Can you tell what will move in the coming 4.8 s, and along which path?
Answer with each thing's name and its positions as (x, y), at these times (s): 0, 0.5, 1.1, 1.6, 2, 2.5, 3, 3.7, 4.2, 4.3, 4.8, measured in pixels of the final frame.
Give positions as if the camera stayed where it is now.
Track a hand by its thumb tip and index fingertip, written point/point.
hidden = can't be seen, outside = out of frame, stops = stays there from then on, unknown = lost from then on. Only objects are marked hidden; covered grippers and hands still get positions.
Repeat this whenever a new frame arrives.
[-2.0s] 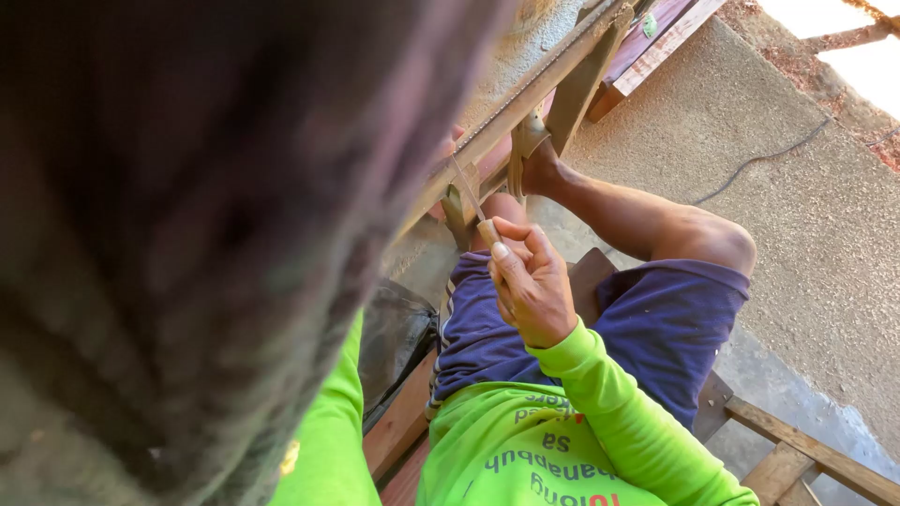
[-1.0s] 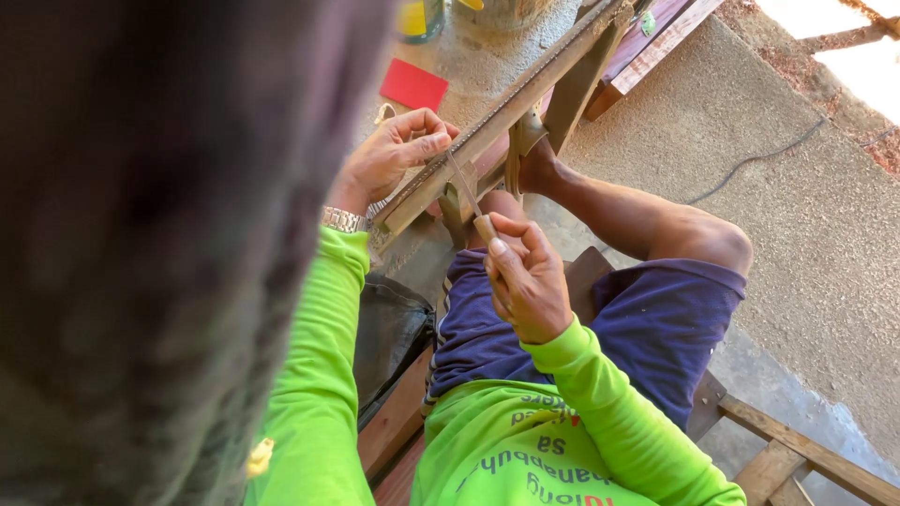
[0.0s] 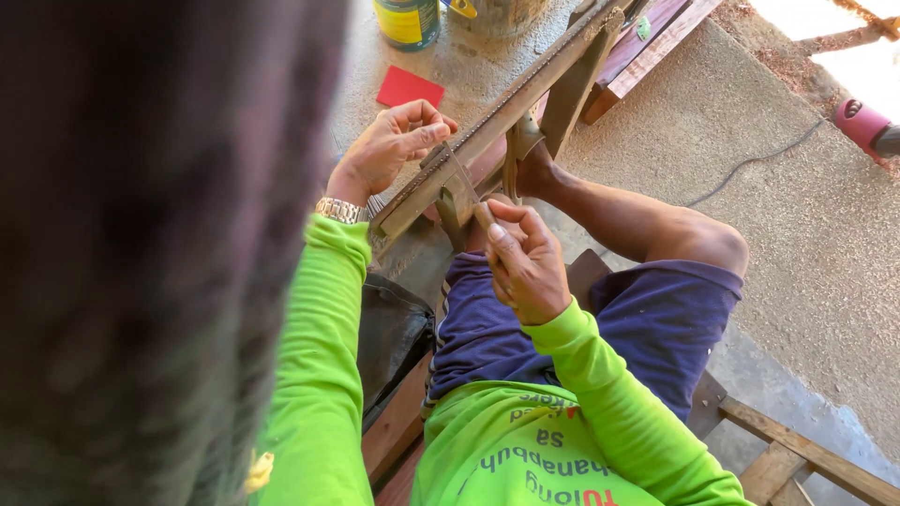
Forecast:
small metal file with wooden handle: (474, 197) (468, 188) (473, 186) (477, 201) (449, 156) (478, 191) (454, 150) (482, 202) (456, 151) (458, 154) (476, 200)
left hand: (443, 126)/(445, 129) (436, 119)/(438, 125) (438, 114)/(439, 118) (444, 131)/(446, 138) (420, 92)/(418, 95) (446, 122)/(450, 125) (422, 88)/(422, 96) (453, 132)/(453, 134) (428, 83)/(426, 89) (431, 82)/(429, 89) (448, 129)/(448, 133)
right hand: (496, 228)/(488, 209) (487, 217)/(480, 198) (495, 220)/(487, 200) (495, 232)/(488, 214) (467, 184)/(463, 167) (501, 222)/(493, 204) (471, 175)/(466, 158) (503, 232)/(494, 212) (469, 181)/(466, 163) (477, 186)/(472, 166) (495, 231)/(487, 211)

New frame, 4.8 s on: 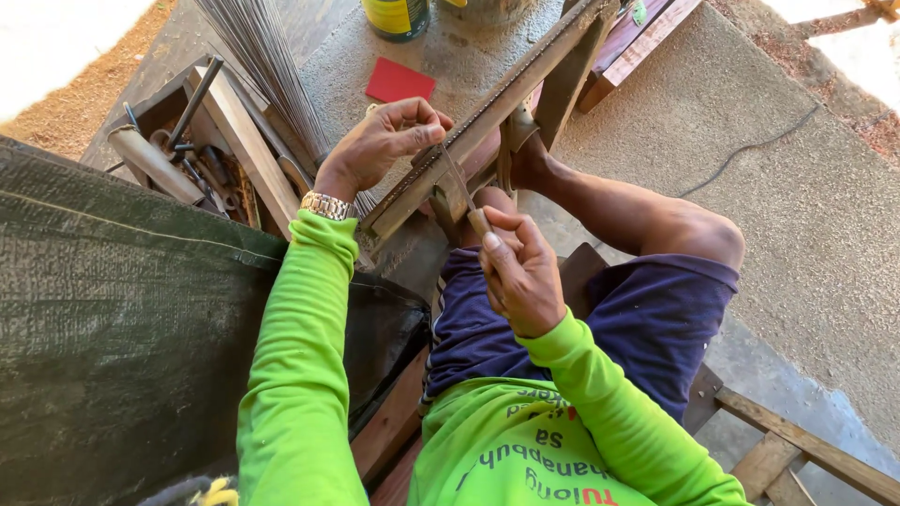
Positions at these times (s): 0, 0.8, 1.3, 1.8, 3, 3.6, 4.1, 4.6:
small metal file with wooden handle: (471, 204) (472, 202) (463, 160) (476, 210) (466, 217) (445, 174) (460, 218) (429, 165)
left hand: (441, 130)/(441, 133) (443, 127)/(439, 134) (431, 81)/(430, 86) (447, 136)/(447, 138) (435, 145)/(436, 148) (409, 100)/(409, 104) (427, 148)/(426, 149) (396, 97)/(396, 106)
right hand: (491, 236)/(483, 216) (489, 232)/(485, 211) (481, 195)/(474, 175) (495, 244)/(488, 222) (487, 251)/(478, 229) (464, 210)/(458, 188) (482, 252)/(474, 229) (443, 193)/(440, 174)

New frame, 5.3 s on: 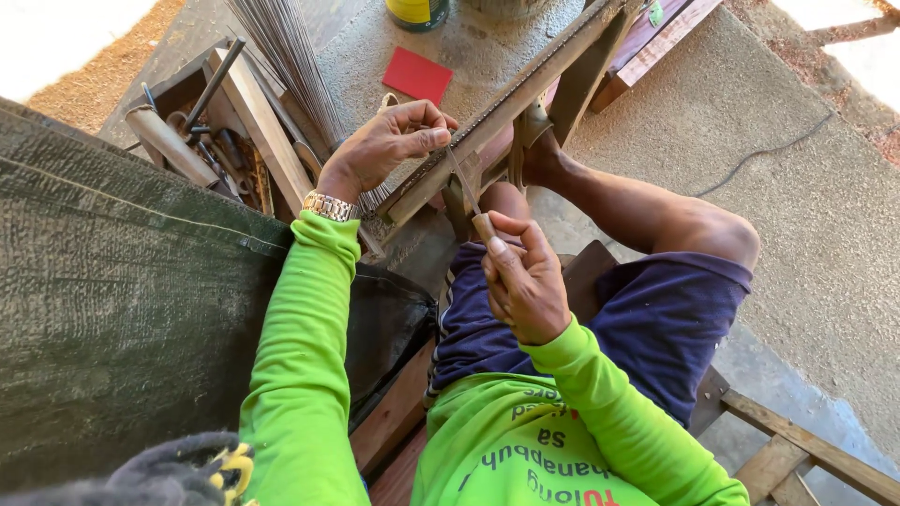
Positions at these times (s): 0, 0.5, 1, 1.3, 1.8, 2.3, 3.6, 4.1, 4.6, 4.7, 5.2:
small metal file with wooden handle: (475, 208) (448, 154) (475, 193) (474, 205) (448, 147) (475, 204) (477, 211) (455, 163) (473, 215) (473, 215) (441, 151)
left hand: (448, 134)/(445, 136) (419, 84)/(416, 90) (446, 116)/(443, 118) (449, 131)/(445, 138) (419, 78)/(416, 86) (448, 129)/(445, 134) (449, 136)/(446, 140) (424, 92)/(420, 98) (444, 141)/(438, 144) (445, 141)/(439, 145) (413, 83)/(407, 90)
right hand: (496, 242)/(488, 218) (461, 181)/(459, 164) (495, 228)/(488, 205) (493, 241)/(486, 218) (462, 178)/(458, 159) (496, 237)/(487, 215) (495, 242)/(489, 222) (473, 198)/(468, 177) (492, 249)/(484, 227) (491, 250)/(483, 229) (455, 180)/(452, 162)

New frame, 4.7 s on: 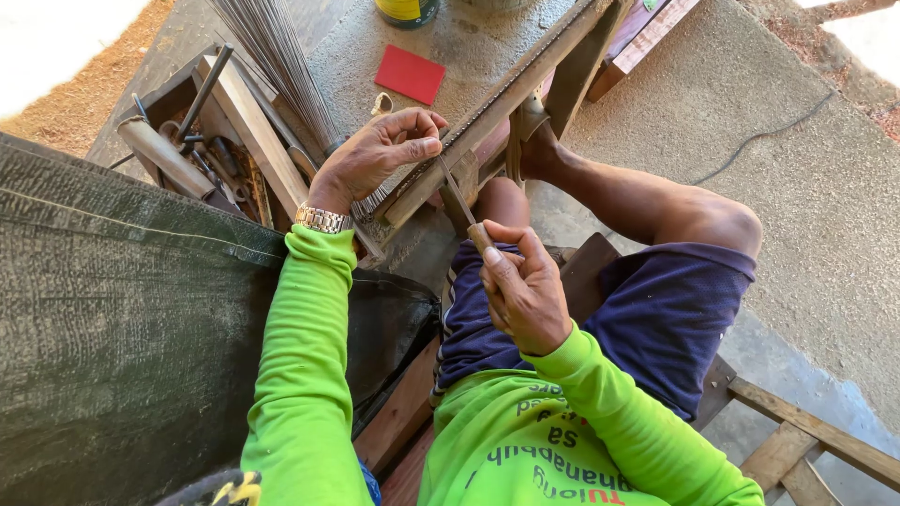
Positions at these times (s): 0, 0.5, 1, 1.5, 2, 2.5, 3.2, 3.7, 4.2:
small metal file with wooden handle: (470, 218) (436, 155) (467, 212) (439, 162) (464, 201) (453, 191) (461, 169) (464, 190) (463, 211)
left hand: (439, 145)/(433, 148) (405, 87)/(399, 94) (436, 137)/(434, 141) (408, 93)/(407, 100) (429, 121)/(427, 128) (420, 113)/(419, 125) (404, 144)/(417, 155) (402, 117)/(411, 132) (422, 134)/(423, 138)
right hand: (489, 253)/(480, 232) (451, 184)/(447, 165) (488, 245)/(479, 223) (454, 194)/(452, 176) (488, 238)/(478, 215) (468, 223)/(463, 204) (488, 209)/(480, 186) (488, 225)/(479, 204) (486, 247)/(476, 222)

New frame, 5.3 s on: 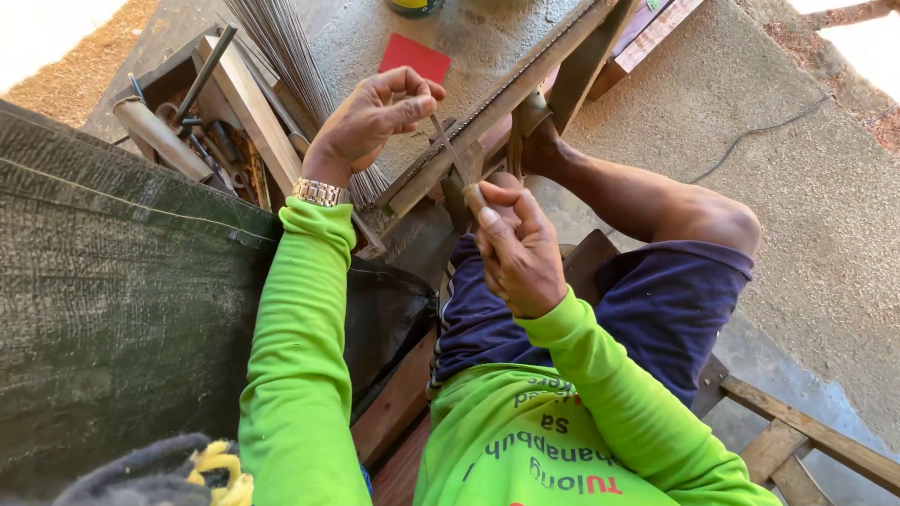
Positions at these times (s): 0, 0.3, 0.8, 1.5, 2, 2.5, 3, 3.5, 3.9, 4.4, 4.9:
small metal file with wooden handle: (465, 179) (476, 205) (443, 144) (473, 203) (454, 152) (472, 201) (445, 142) (463, 189) (452, 180) (453, 168) (458, 182)
left hand: (429, 100)/(428, 104) (443, 126)/(440, 129) (410, 74)/(405, 80) (444, 124)/(439, 130) (420, 72)/(416, 79) (442, 122)/(440, 125) (414, 75)/(409, 81) (425, 113)/(425, 118) (416, 105)/(416, 116) (414, 88)/(413, 94) (416, 105)/(418, 113)
right hand: (486, 213)/(480, 191) (496, 238)/(488, 216) (460, 172)/(455, 154) (491, 237)/(484, 216) (471, 187)/(465, 165) (492, 234)/(484, 212) (463, 176)/(458, 161) (486, 220)/(475, 200) (472, 209)/(464, 193) (475, 200)/(466, 179) (477, 212)/(468, 193)

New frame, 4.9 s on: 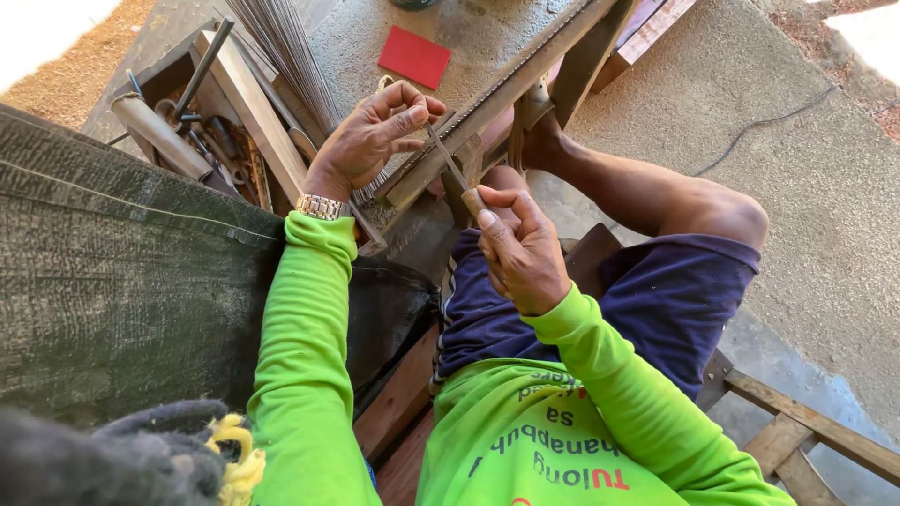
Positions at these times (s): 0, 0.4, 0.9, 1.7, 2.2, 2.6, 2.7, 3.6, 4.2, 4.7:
small metal file with wooden handle: (464, 184) (454, 167) (455, 170) (478, 207) (474, 198) (471, 192) (476, 196) (462, 175) (442, 143) (460, 174)
left hand: (421, 106)/(423, 113) (409, 90)/(412, 98) (409, 92)/(412, 98) (435, 126)/(434, 134) (399, 66)/(399, 73) (410, 80)/(410, 85) (412, 81)/(412, 86) (424, 99)/(425, 101) (408, 72)/(407, 81) (424, 95)/(424, 98)
right hand: (484, 215)/(475, 195) (469, 199)/(465, 181) (469, 207)/(469, 183) (500, 240)/(490, 219) (470, 187)/(467, 162) (493, 225)/(484, 205) (498, 231)/(489, 210) (484, 207)/(475, 187) (458, 175)/(453, 161) (483, 211)/(474, 189)

